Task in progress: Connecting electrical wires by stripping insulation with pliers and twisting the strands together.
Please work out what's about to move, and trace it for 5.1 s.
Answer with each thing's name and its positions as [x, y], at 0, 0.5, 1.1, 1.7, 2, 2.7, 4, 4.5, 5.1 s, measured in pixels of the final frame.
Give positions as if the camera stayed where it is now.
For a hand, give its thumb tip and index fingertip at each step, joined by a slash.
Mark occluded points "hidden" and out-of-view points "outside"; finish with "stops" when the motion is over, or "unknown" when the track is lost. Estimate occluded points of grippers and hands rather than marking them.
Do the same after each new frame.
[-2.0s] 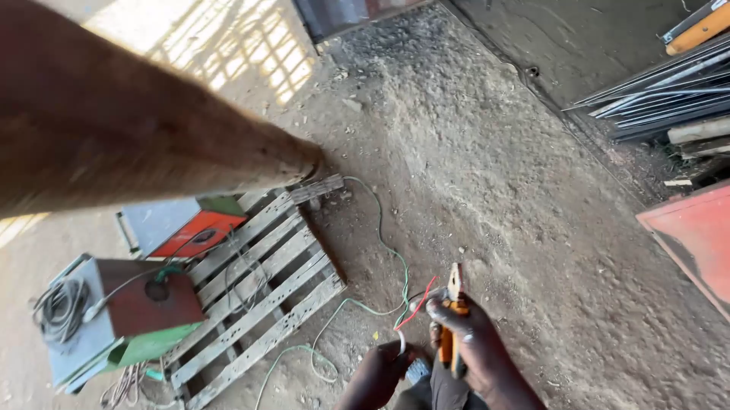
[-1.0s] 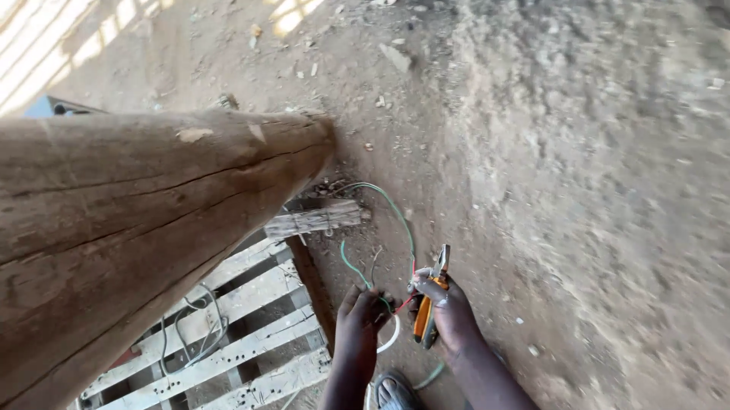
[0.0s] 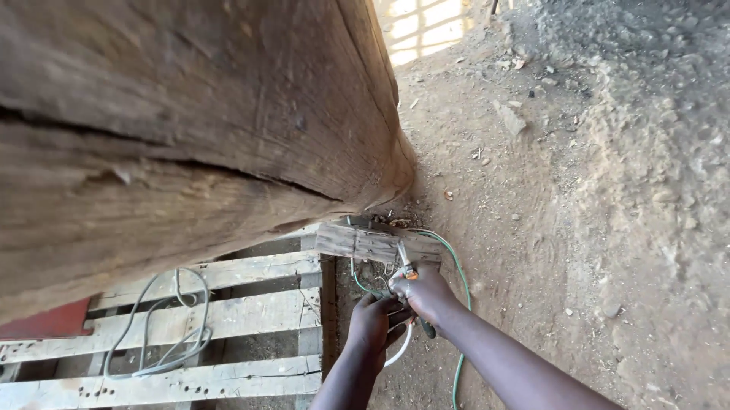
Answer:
white cable with red and green wires: [408, 334] [392, 337] [384, 337] [386, 343] [384, 339] [379, 340] [400, 342] [400, 341] [407, 340]
left hand: [394, 300]/[392, 300] [395, 297]/[388, 292] [367, 305]/[375, 305] [384, 272]/[388, 275] [391, 277]/[393, 272] [390, 273]/[391, 268] [396, 276]/[399, 277] stops
right hand: [395, 287]/[394, 283] [384, 285]/[388, 285] [386, 284]/[393, 290] [397, 292]/[407, 290] [397, 292]/[413, 283] [400, 284]/[413, 283] [405, 291]/[409, 292] [406, 292]/[411, 291] [409, 288]/[419, 287]

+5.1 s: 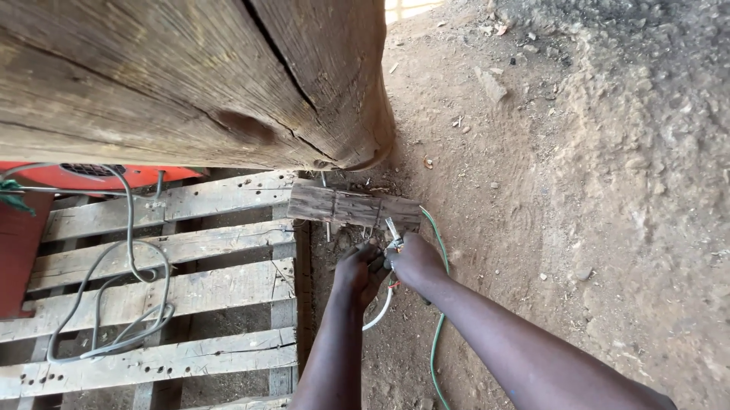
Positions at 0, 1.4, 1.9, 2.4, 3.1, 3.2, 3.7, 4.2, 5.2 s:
orange-handled pliers: [400, 247] [364, 239] [389, 219] [368, 220] [288, 300] [292, 292] [266, 277] [241, 271] [241, 271]
white cable with red and green wires: [388, 300] [383, 314] [365, 316] [337, 333] [337, 333] [337, 333] [337, 333] [333, 329] [298, 311]
left hand: [376, 242]/[375, 245] [356, 244]/[355, 238] [373, 241]/[380, 231] [341, 260]/[343, 256] [303, 247]/[291, 264] [286, 253]/[276, 270] [282, 239]/[258, 247] [367, 272]/[372, 267] [326, 241]/[323, 242]
right hand: [386, 255]/[396, 255] [360, 257]/[354, 227] [375, 220]/[379, 196] [364, 242]/[353, 204] [284, 282]/[300, 264] [319, 297]/[327, 282] [434, 268]/[421, 256] [366, 262]/[365, 258] [342, 250]/[341, 251]

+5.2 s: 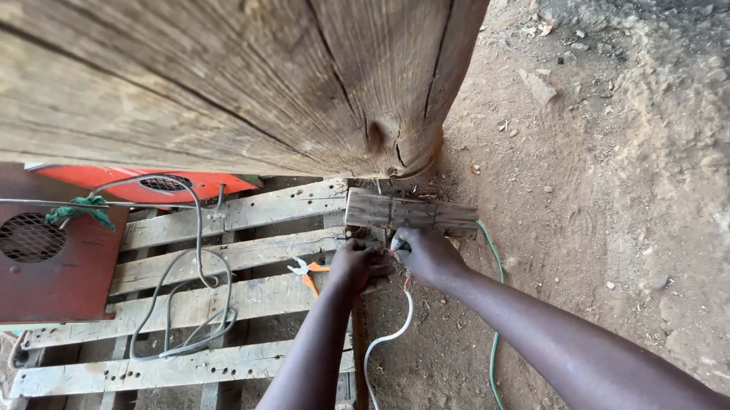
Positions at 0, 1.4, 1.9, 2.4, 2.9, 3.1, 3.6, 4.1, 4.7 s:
white cable with red and green wires: [409, 307] [401, 302] [386, 295] [396, 301] [398, 299] [407, 300] [406, 300] [404, 301] [397, 303]
left hand: [381, 248]/[377, 248] [373, 246]/[373, 247] [345, 230]/[343, 232] [361, 241]/[361, 246] [365, 242]/[362, 244] [355, 244]/[351, 247] [356, 239]/[350, 246] [357, 234]/[354, 247] [362, 237]/[364, 251]
right hand: [399, 256]/[398, 257] [394, 251]/[397, 254] [367, 240]/[368, 236] [375, 249]/[371, 240] [375, 247]/[373, 245] [376, 246]/[374, 243] [376, 245]/[377, 243] [378, 243]/[378, 248] [384, 251]/[382, 251]

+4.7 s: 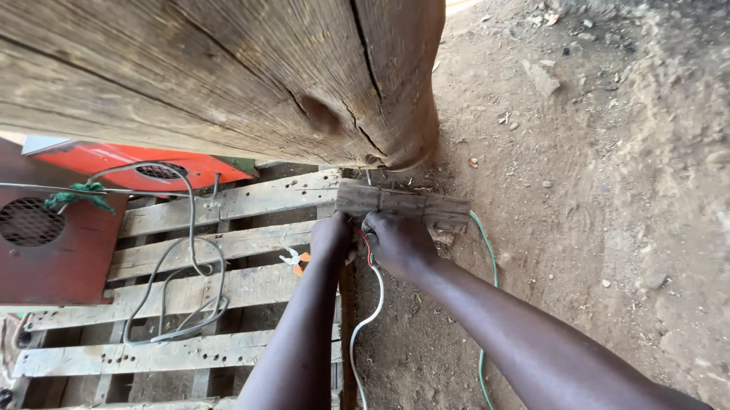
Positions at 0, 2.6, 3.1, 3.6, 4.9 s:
white cable with red and green wires: [381, 289] hidden hidden [333, 304] [333, 304]
grey power cable: [178, 292] [208, 341] [189, 311] [268, 325] [316, 285]
left hand: [353, 224]/[356, 239] [294, 386]/[287, 370] [220, 364]/[215, 357] [294, 266]/[303, 263] [328, 222]/[329, 211]
right hand: [373, 238]/[371, 239] [296, 302]/[281, 281] [266, 286]/[254, 258] [395, 271]/[379, 279] [358, 221]/[357, 220]

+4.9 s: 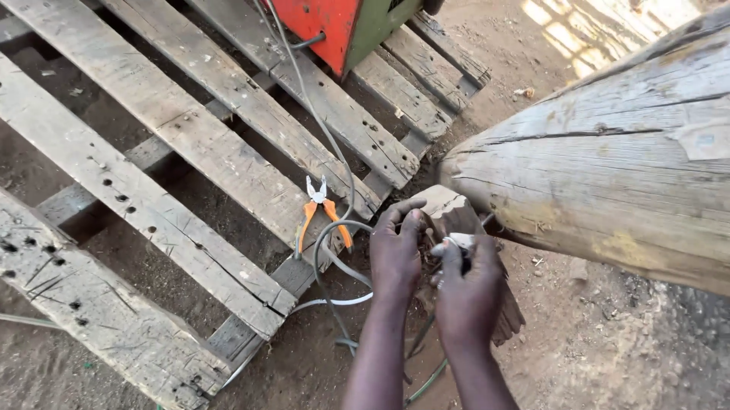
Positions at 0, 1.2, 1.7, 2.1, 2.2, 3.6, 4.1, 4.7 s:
left hand: [415, 214]/[425, 205] [420, 239]/[425, 238] [415, 239]/[422, 239] [422, 240]/[424, 241] [422, 239]/[424, 240] [421, 228]/[427, 229] [431, 233]/[427, 230] [433, 235]/[429, 232]
right hand: [451, 248]/[451, 246] [442, 262]/[436, 247] [435, 267]/[432, 249] [425, 260]/[425, 245] [415, 251]/[411, 241] [410, 259]/[396, 261] [426, 267]/[414, 270] [430, 271]/[418, 273]

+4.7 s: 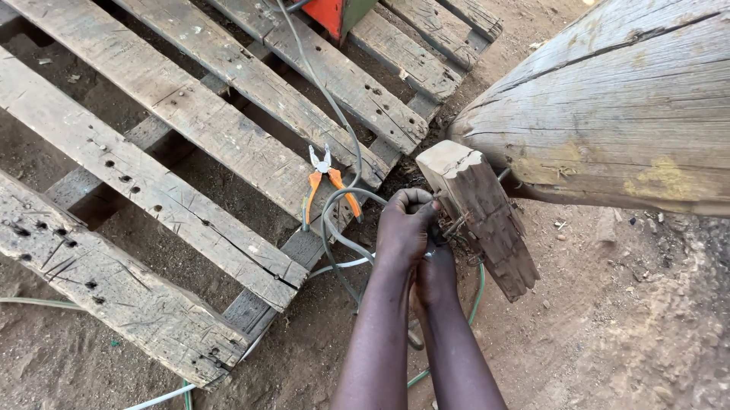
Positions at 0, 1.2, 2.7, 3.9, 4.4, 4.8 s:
grey power cable: [340, 221] [323, 241] [321, 251] [318, 248] [325, 246] [324, 246]
left hand: [438, 205]/[434, 201] [443, 225]/[446, 231] [472, 232]/[469, 239] [437, 213]/[442, 238] [411, 241]/[426, 241] [415, 241]/[426, 248]
right hand: [441, 245]/[429, 248] [473, 267]/[481, 267] [492, 260]/[485, 247] [473, 253]/[472, 231] [477, 271]/[483, 265] [475, 282]/[486, 276]

